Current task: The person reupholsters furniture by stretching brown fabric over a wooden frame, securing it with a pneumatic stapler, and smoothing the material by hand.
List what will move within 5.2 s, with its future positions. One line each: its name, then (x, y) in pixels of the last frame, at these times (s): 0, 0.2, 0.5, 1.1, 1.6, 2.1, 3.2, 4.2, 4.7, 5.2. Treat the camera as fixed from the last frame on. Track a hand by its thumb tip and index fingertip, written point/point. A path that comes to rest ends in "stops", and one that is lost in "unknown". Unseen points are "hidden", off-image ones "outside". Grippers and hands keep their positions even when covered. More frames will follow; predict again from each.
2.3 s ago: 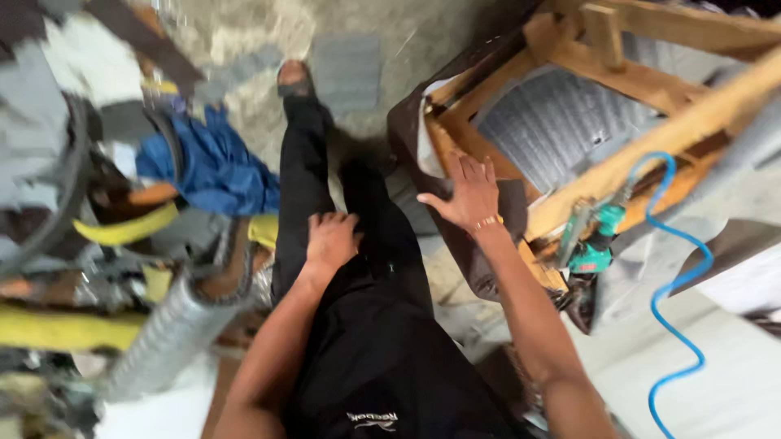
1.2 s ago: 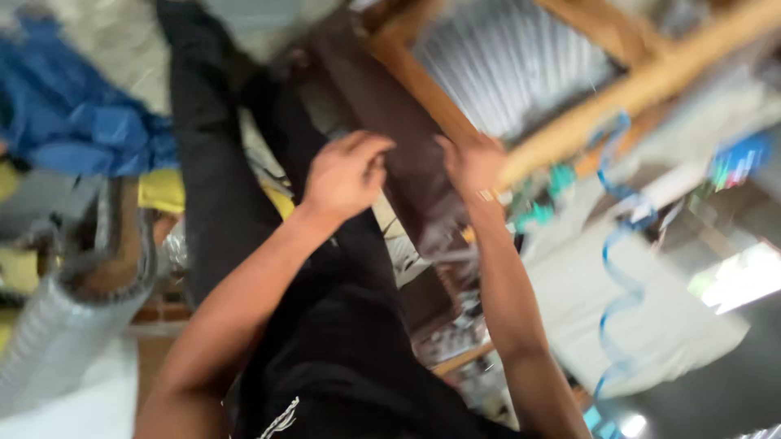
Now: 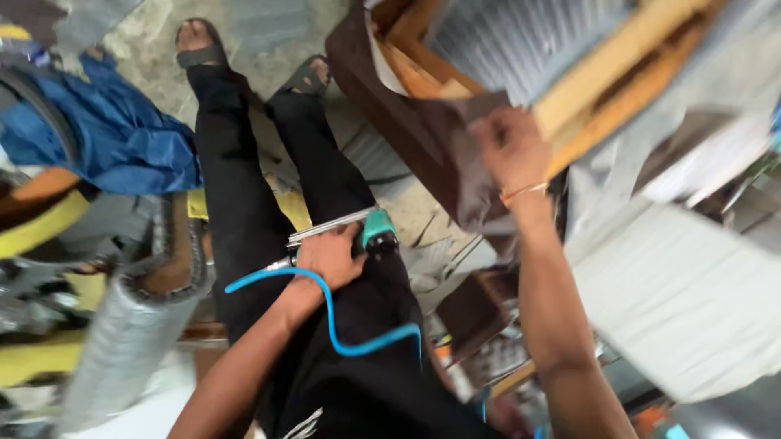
teal pneumatic stapler with blue hose: (364, 232) (371, 210) (386, 180) (410, 176) (407, 182) (401, 168) (372, 134) (340, 87) (337, 81) (278, 72)
brown fabric panel with staple row: (427, 140) (396, 130) (409, 127) (418, 129) (412, 131) (408, 127) (413, 125) (416, 123) (424, 125) (392, 121)
left hand: (363, 256)/(358, 224) (374, 231)/(370, 202) (407, 207)/(403, 202) (432, 205)/(428, 196) (426, 209)/(421, 201) (423, 193)/(418, 189) (389, 152)/(383, 153) (355, 102)/(349, 106) (344, 80)/(334, 86) (298, 81)/(274, 82)
right hand: (479, 126)/(492, 126) (443, 158)/(465, 143) (451, 150)/(468, 147) (454, 143)/(471, 145) (459, 144)/(473, 146) (460, 143)/(475, 143) (462, 143)/(473, 142) (470, 145)/(479, 145) (473, 144)/(480, 145) (462, 143)/(474, 145)

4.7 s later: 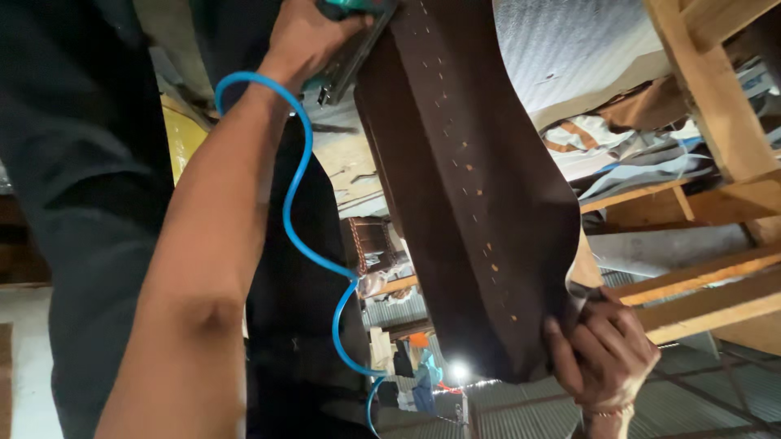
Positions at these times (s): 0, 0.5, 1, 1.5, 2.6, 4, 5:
teal pneumatic stapler with blue hose: (356, 15) outside outside outside outside hidden hidden
brown fabric panel with staple row: (470, 195) (448, 204) (391, 178) (424, 161) (448, 226) stops
left hand: (368, 17)/(338, 6) (309, 18)/outside outside outside outside outside unknown
right hand: (555, 316)/(566, 328) (545, 311)/(562, 329) (407, 239)/(394, 186) (429, 125)/(442, 77) (371, 325)/(379, 300) (208, 384)/(213, 354) (495, 309)/(488, 309)

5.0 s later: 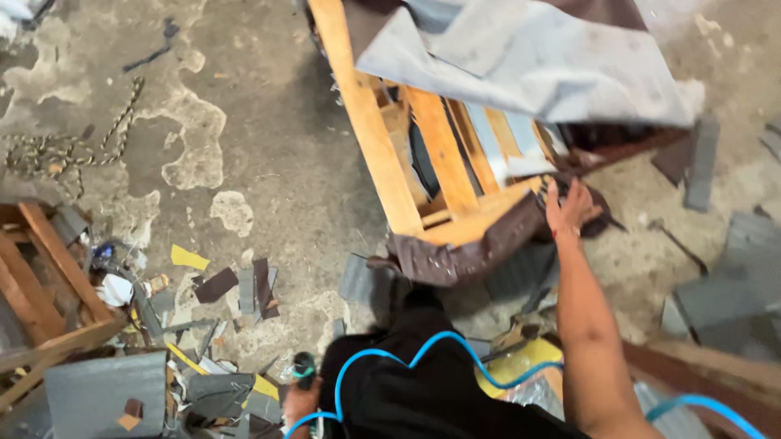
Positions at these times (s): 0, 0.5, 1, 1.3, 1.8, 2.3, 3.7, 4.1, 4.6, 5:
teal pneumatic stapler with blue hose: (303, 368) (247, 229) outside outside outside outside hidden outside stops
left hand: (324, 370)/(306, 382) (251, 242)/(239, 228) outside outside outside outside outside outside outside outside
right hand: (548, 179)/(578, 168) (458, 122)/(469, 120) outside outside outside outside outside outside outside outside

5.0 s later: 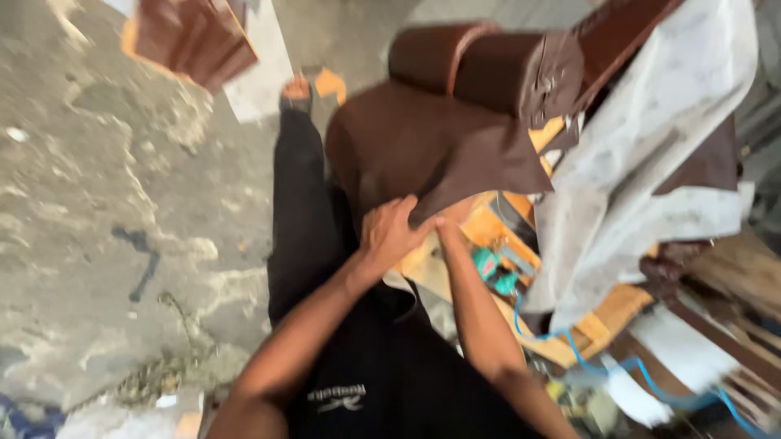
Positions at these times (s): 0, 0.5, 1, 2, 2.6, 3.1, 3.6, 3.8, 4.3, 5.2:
teal pneumatic stapler with blue hose: (495, 268) (495, 268) (495, 268) (495, 268) (495, 268) (488, 274) (583, 207) (590, 171) (564, 171) (575, 206)
brown fabric flap with grey backing: (427, 152) (429, 164) (443, 172) (469, 176) (471, 181) (468, 180) (491, 183) (485, 185) (500, 192) (602, 251)
left hand: (425, 222)/(410, 208) (414, 243)/(414, 233) (418, 249)/(419, 238) (521, 128)/(528, 128) (476, 333)/(456, 335) (461, 277)/(456, 277) (524, 205)/(502, 194) (537, 174)/(511, 163) (508, 184)/(489, 178) (521, 212)/(511, 197)
right hand: (452, 193)/(454, 188) (431, 197)/(430, 188) (552, 193)/(541, 192) (519, 150)/(522, 160) (510, 139)/(510, 158) (504, 139)/(506, 159) (511, 151)/(505, 158) (510, 151)/(504, 157) (513, 157)/(508, 164) (601, 163)/(603, 152)

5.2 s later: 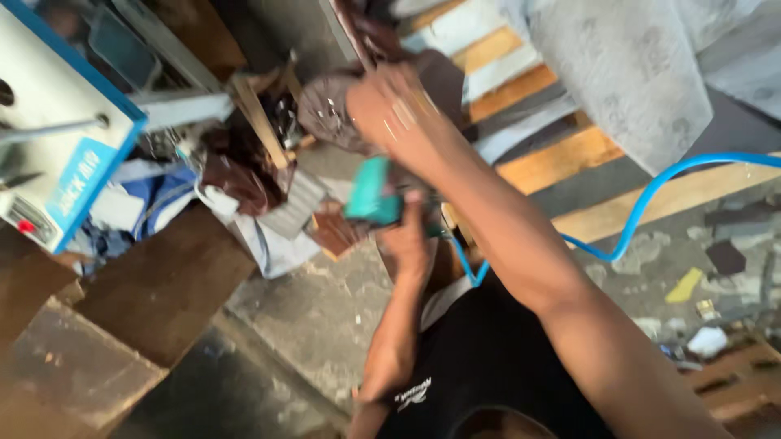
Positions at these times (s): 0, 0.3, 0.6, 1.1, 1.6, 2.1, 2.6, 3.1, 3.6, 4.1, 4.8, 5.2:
teal pneumatic stapler with blue hose: (381, 198) (200, 338) (345, 232) (294, 206) (347, 177) (350, 174) (362, 165) (373, 160) (355, 171) (364, 233) outside (288, 339)
brown fabric flap with grey backing: (430, 213) (430, 213) (405, 208) (406, 202) (408, 203) (408, 208) (405, 210) (403, 211) (405, 206) (403, 185) stops
left hand: (417, 195)/(406, 191) (204, 279)/(199, 270) (354, 242)/(339, 211) (315, 214)/(318, 209) (361, 188)/(348, 187) (358, 182)/(347, 177) (364, 179)/(351, 165) (374, 174)/(362, 153) (371, 184)/(363, 167) (385, 237)/(369, 226) (310, 411)/(324, 399) (318, 309)/(322, 307)
right hand: (378, 124)/(368, 119) (462, 304)/(451, 308) (407, 141)/(414, 120) (416, 135)/(427, 134) (421, 135)/(429, 131) (422, 134)/(430, 134) (419, 132)/(428, 132) (415, 134)/(425, 133) (416, 130)/(424, 128) (427, 148)/(427, 128) (425, 342)/(411, 291) (254, 305)/(262, 300)

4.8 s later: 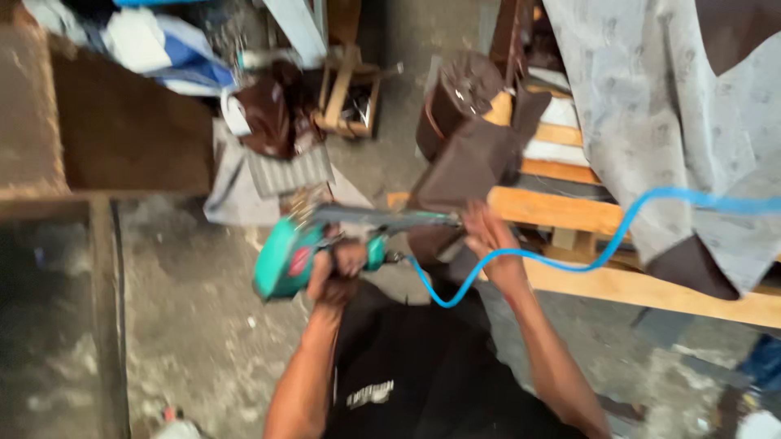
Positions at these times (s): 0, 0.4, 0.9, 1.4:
teal pneumatic stapler with blue hose: (315, 250) (303, 224) (333, 257) (343, 259)
left hand: (323, 250)/(343, 248) (312, 224)/(316, 226) (333, 232)/(338, 230) (331, 230)/(338, 227)
right hand: (461, 256)/(474, 208) (318, 143)/(319, 149) (370, 94)/(374, 93) (380, 107)/(385, 101)

